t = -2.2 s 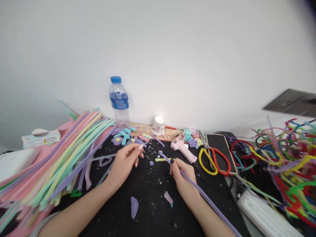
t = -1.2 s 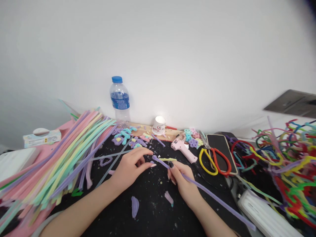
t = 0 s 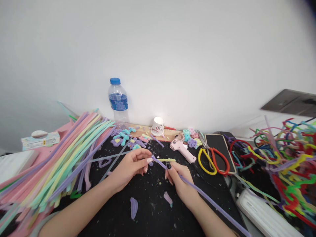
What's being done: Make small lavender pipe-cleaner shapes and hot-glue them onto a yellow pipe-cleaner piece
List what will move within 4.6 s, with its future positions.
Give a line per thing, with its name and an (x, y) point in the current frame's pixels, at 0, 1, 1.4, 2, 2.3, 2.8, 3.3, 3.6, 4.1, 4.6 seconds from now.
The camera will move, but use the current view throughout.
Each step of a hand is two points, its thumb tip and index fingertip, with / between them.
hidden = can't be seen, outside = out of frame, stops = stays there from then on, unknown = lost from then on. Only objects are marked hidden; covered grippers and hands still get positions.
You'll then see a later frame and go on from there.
long lavender pipe cleaner: (198, 190) (187, 188) (179, 192) (162, 199) (161, 198) stops
pink hot glue gun: (182, 148) (182, 148) (181, 147) (189, 144) (190, 152) (180, 161) stops
left hand: (152, 159)/(152, 157) (150, 155)/(149, 154) (147, 154)/(147, 152) (151, 160)/(150, 158) (151, 158)/(149, 156) (150, 157)/(148, 155) stops
right hand: (168, 164)/(169, 181) (164, 173)/(165, 178) (186, 155)/(187, 146) (187, 150)/(189, 142) (181, 155)/(179, 149) (174, 165)/(172, 169) (173, 164)/(172, 170) (173, 165)/(172, 171) stops

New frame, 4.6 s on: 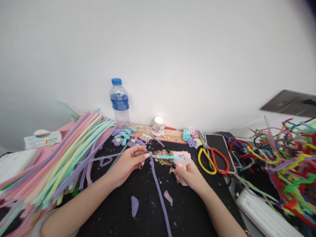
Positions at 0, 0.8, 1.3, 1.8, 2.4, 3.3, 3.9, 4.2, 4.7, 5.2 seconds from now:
pink hot glue gun: (179, 160) (178, 160) (178, 160) (178, 160) (179, 159) (180, 159) (180, 159) (182, 156) (181, 148) (182, 149)
right hand: (172, 166)/(173, 172) (172, 166)/(174, 173) (172, 166)/(174, 173) (172, 165)/(174, 174) (173, 165)/(175, 173) (173, 165)/(175, 173) (173, 165)/(177, 173) (175, 161)/(176, 166) (184, 156)/(185, 144) (166, 166)/(169, 163)

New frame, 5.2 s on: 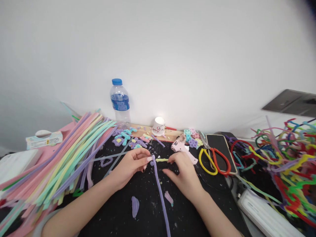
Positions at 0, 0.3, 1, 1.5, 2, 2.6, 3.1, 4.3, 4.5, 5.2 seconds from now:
long lavender pipe cleaner: (161, 196) (161, 196) (193, 188) (192, 189) (192, 191) (198, 187) (190, 158) (199, 160) (199, 164) (195, 167)
left hand: (152, 158)/(150, 156) (154, 159)/(152, 157) (153, 158)/(151, 154) (154, 159)/(152, 154) (153, 157)/(150, 153) (153, 159)/(148, 154) (157, 170)/(152, 159) (154, 159)/(152, 156) (155, 164)/(154, 159) (154, 162)/(153, 160)
right hand: (166, 167)/(169, 163) (152, 182)/(161, 176) (169, 163)/(170, 175) (168, 163)/(168, 174) (166, 164)/(168, 176) (166, 164)/(169, 173) (168, 163)/(170, 172) (173, 159)/(171, 165) (171, 160)/(168, 166) (166, 163)/(164, 169)

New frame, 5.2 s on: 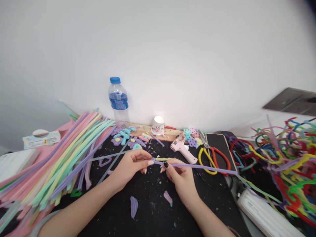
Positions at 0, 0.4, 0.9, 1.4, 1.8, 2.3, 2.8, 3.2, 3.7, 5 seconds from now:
long lavender pipe cleaner: (195, 167) (196, 166) (191, 157) (199, 164) (194, 165) (192, 160) (202, 160) (195, 164) (193, 161) (187, 154)
left hand: (153, 162)/(152, 160) (153, 166)/(152, 167) (157, 173)/(155, 173) (151, 154)/(154, 156) (154, 162)/(155, 168) (156, 169)/(156, 179) (143, 148)/(149, 148) (154, 163)/(154, 152) (154, 165)/(155, 168) (155, 170)/(158, 174)
right hand: (165, 163)/(163, 169) (166, 162)/(164, 171) (165, 164)/(164, 172) (169, 160)/(165, 165) (166, 163)/(161, 168) (164, 164)/(163, 173) (174, 157)/(170, 162) (169, 159)/(164, 164) (167, 162)/(165, 169) (167, 163)/(165, 168)

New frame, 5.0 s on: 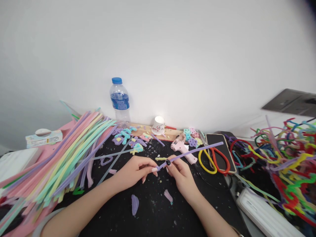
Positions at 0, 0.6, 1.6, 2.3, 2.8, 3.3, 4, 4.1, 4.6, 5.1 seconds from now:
long lavender pipe cleaner: (188, 153) (187, 150) (167, 133) (156, 121) (154, 116) (160, 115) (158, 116) (157, 116) (152, 137) (152, 137)
scissors with red and yellow handles: (211, 155) (211, 155) (208, 150) (204, 148) (174, 163) (167, 167) (167, 167) (167, 167) (170, 168) (176, 162)
small lavender pipe-cleaner coil: hidden hidden hidden hidden hidden hidden hidden hidden (146, 148) (149, 154)
left hand: (156, 168)/(158, 173) (156, 168)/(157, 175) (149, 154)/(150, 159) (143, 147)/(145, 151) (141, 145)/(143, 149) (144, 148)/(146, 156) (146, 149)/(146, 158) (146, 149)/(146, 158) (146, 148)/(147, 155) (148, 155)/(153, 154)
right hand: (168, 162)/(166, 166) (168, 162)/(167, 170) (210, 158)/(215, 146) (198, 149)/(203, 148) (171, 169)/(178, 167) (164, 175)/(173, 173) (163, 174)/(174, 175) (163, 174)/(174, 176) (164, 169)/(176, 174) (170, 163)/(182, 171)

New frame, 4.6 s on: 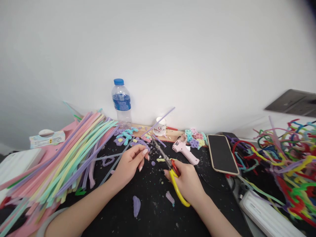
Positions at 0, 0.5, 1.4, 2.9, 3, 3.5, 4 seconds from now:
scissors with red and yellow handles: (172, 169) (178, 163) stops
small lavender pipe-cleaner coil: (148, 149) (150, 155) (150, 161) (150, 164) stops
left hand: (148, 149)/(148, 156) (150, 156)/(154, 155) (149, 160)/(153, 162) (148, 163)/(153, 165) stops
right hand: (166, 171)/(178, 176) (171, 165)/(184, 172) (172, 165)/(184, 172) (173, 163)/(184, 171) (173, 163)/(184, 172) (173, 163)/(181, 171) (173, 163)/(181, 170)

